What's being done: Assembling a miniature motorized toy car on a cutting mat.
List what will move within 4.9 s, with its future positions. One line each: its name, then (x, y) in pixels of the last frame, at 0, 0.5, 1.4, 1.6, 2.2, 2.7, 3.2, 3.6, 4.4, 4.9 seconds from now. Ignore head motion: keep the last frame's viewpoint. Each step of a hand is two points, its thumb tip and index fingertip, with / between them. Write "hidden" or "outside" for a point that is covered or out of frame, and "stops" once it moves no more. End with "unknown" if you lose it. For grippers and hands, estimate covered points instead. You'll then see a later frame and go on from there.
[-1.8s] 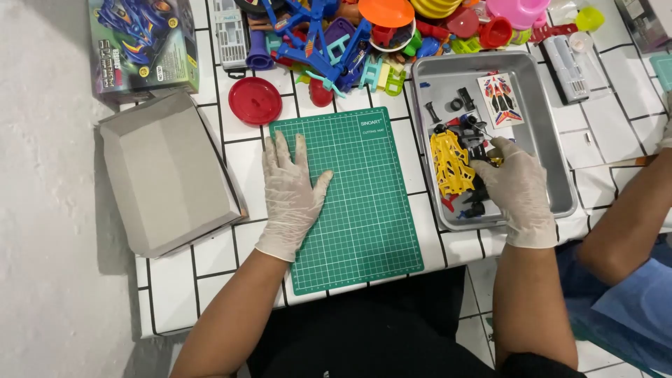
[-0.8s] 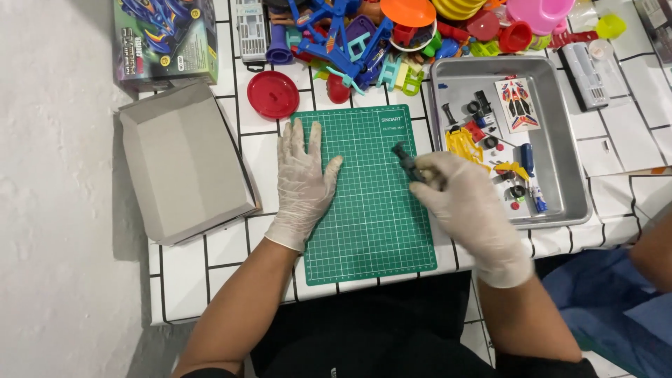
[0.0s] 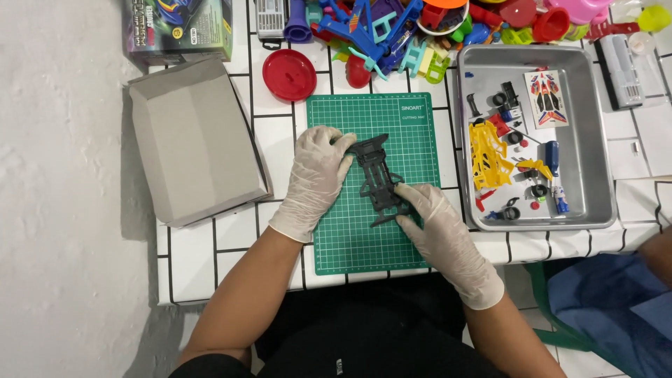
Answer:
yellow car body shell: (489, 154) (489, 154) (489, 154) (489, 154) (489, 154) (541, 144) (526, 164) (508, 174) stops
small yellow spoiler: (534, 167) (534, 167) (534, 167) (534, 167) (534, 167) (534, 167) (534, 167) (534, 167) (530, 166) (524, 185)
left hand: (350, 158)/(352, 139) (349, 150)/(353, 135) (349, 151)/(353, 133) stops
right hand: (400, 219)/(395, 189) (389, 224)/(386, 204) (393, 218)/(395, 192) (398, 216)/(395, 194) (492, 176)/(498, 152) (552, 152)/(555, 155) (535, 183)/(552, 166) (560, 181)/(550, 165) (539, 171)/(544, 153) (525, 195)/(527, 182)

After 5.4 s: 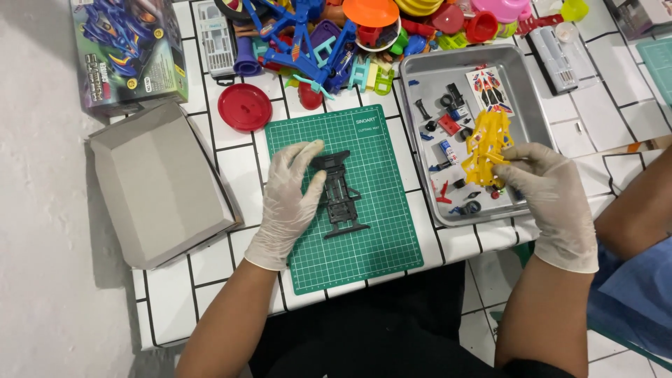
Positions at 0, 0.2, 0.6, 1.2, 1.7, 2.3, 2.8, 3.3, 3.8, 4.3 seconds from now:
yellow car body shell: (486, 149) (432, 149) (342, 159) (352, 167) (360, 172) (371, 189) (369, 185) (351, 169) (397, 177) (417, 183)
small yellow spoiler: (498, 161) (445, 169) (369, 210) (357, 209) (359, 205) (355, 209) (358, 210) (360, 203) (391, 216) (422, 213)
left hand: (322, 170)/(320, 142) (375, 191)/(374, 154) (339, 180)/(345, 169) (355, 196)/(351, 175) (358, 197)/(356, 180) (366, 211)/(356, 178) (368, 214)/(355, 184) (362, 210)/(345, 160) (368, 215)/(363, 180) (342, 199)/(336, 160)
right hand: (495, 168)/(500, 157) (433, 181)/(446, 161) (374, 213)/(378, 196) (364, 214)/(372, 197) (364, 209)/(372, 197) (364, 215)/(374, 190) (363, 218)/(375, 198) (374, 230)/(395, 157) (393, 208)/(404, 172) (426, 209)/(434, 176)

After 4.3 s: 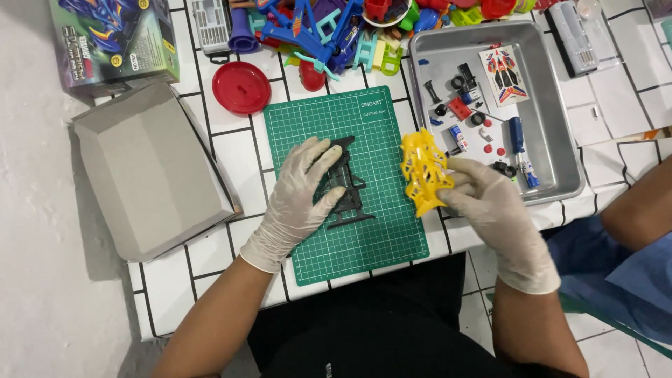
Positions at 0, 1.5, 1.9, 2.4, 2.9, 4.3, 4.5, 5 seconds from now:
yellow car body shell: (425, 171) (378, 164) stops
small yellow spoiler: (432, 205) (387, 192) stops
black toy tire: (478, 119) hidden (479, 118) (475, 119) (369, 172) (370, 181) (370, 180) (363, 172)
small black wheel hub: (441, 109) (449, 106) (505, 110) (447, 137) (368, 173) (370, 181) (369, 180) (362, 172)
left hand: (346, 189)/(339, 147) (337, 182)/(334, 143) (343, 179)/(342, 148) (368, 181)/(370, 145) (368, 178)/(366, 158) (371, 187)/(374, 167) (370, 187)/(375, 170) (365, 177)/(364, 158)
right hand: (433, 200)/(443, 164) (443, 118)/(444, 109) (483, 118)/(481, 115) (471, 129)/(471, 113) (374, 182)/(379, 157) (369, 189)/(378, 173) (368, 185)/(377, 175) (369, 183)/(381, 152)

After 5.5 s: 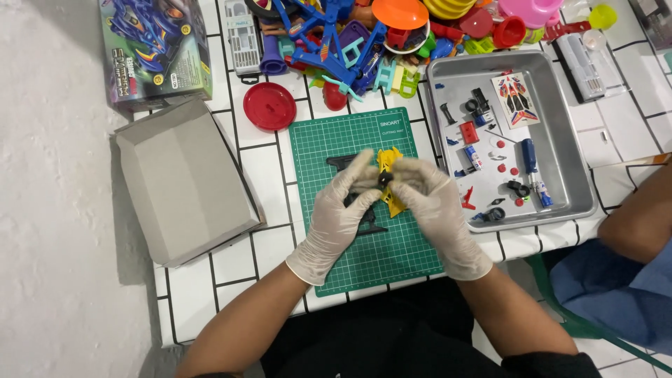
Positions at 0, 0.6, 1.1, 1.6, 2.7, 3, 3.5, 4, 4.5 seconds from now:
black toy tire: (385, 178) (378, 137) stops
black toy tire: (471, 105) (471, 105) (467, 103) (407, 145) (373, 176) (377, 182) (378, 182) (380, 183) (373, 177)
small black wheel hub: (385, 178) (378, 137) stops
left hand: (381, 192)/(367, 149) (339, 165)/(328, 136) (346, 165)/(338, 137) (370, 176)/(363, 144) (379, 186)/(372, 158) (379, 191)/(375, 166) (375, 189)/(375, 168) (378, 189)/(378, 168) (374, 179)/(374, 163)
right hand: (386, 186)/(390, 167) (395, 131)/(388, 123) (470, 113)/(469, 100) (409, 152)/(401, 137) (373, 183)/(380, 171) (372, 194)/(380, 171) (370, 195)/(380, 177) (372, 194)/(381, 179) (373, 186)/(379, 175)

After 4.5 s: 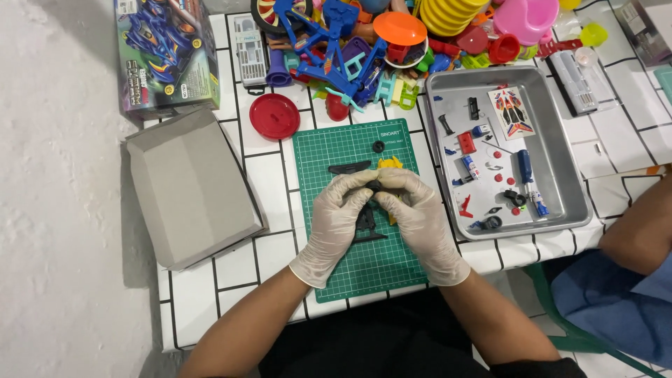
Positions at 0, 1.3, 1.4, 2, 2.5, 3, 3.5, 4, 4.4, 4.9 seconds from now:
black toy tire: (375, 186) (392, 152) stops
left hand: (375, 187)/(375, 173) (360, 182)/(353, 157) (361, 183)/(354, 157) (367, 186)/(355, 155) (371, 185)/(351, 151) (374, 174)/(353, 142) (476, 213)/(452, 186) (501, 228)/(476, 202) (508, 236)/(482, 212) (494, 238)/(466, 215)
right hand: (374, 194)/(380, 184) (399, 195)/(398, 171) (402, 205)/(401, 178) (587, 165)/(578, 152) outside/(662, 183) outside/(663, 173) outside outside outside outside

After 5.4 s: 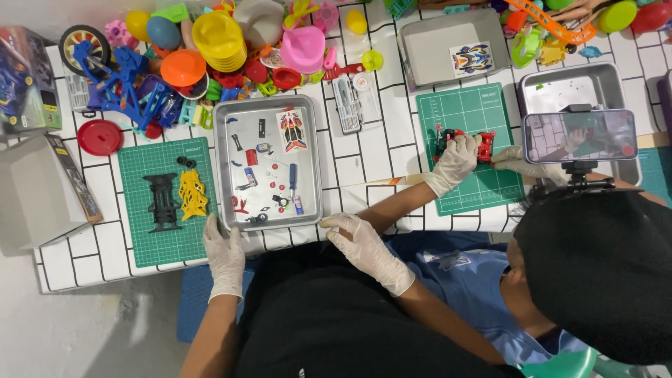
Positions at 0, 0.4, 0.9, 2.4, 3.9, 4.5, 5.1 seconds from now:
black toy tire: (284, 202) (284, 202) (284, 202) (284, 202) (159, 223) (149, 199) (142, 203)
left hand: (234, 229)/(211, 214) (224, 232)/(200, 219) (173, 253)/(148, 246) (104, 236)/(94, 219) (144, 238)/(150, 220) (146, 202)/(151, 189) (142, 204)/(143, 192)
right hand: (327, 232)/(320, 222) (323, 229)/(317, 220) (302, 230)/(296, 228) (273, 184)/(264, 176) (153, 229)/(156, 217) (144, 207)/(143, 195) (136, 211)/(134, 201)

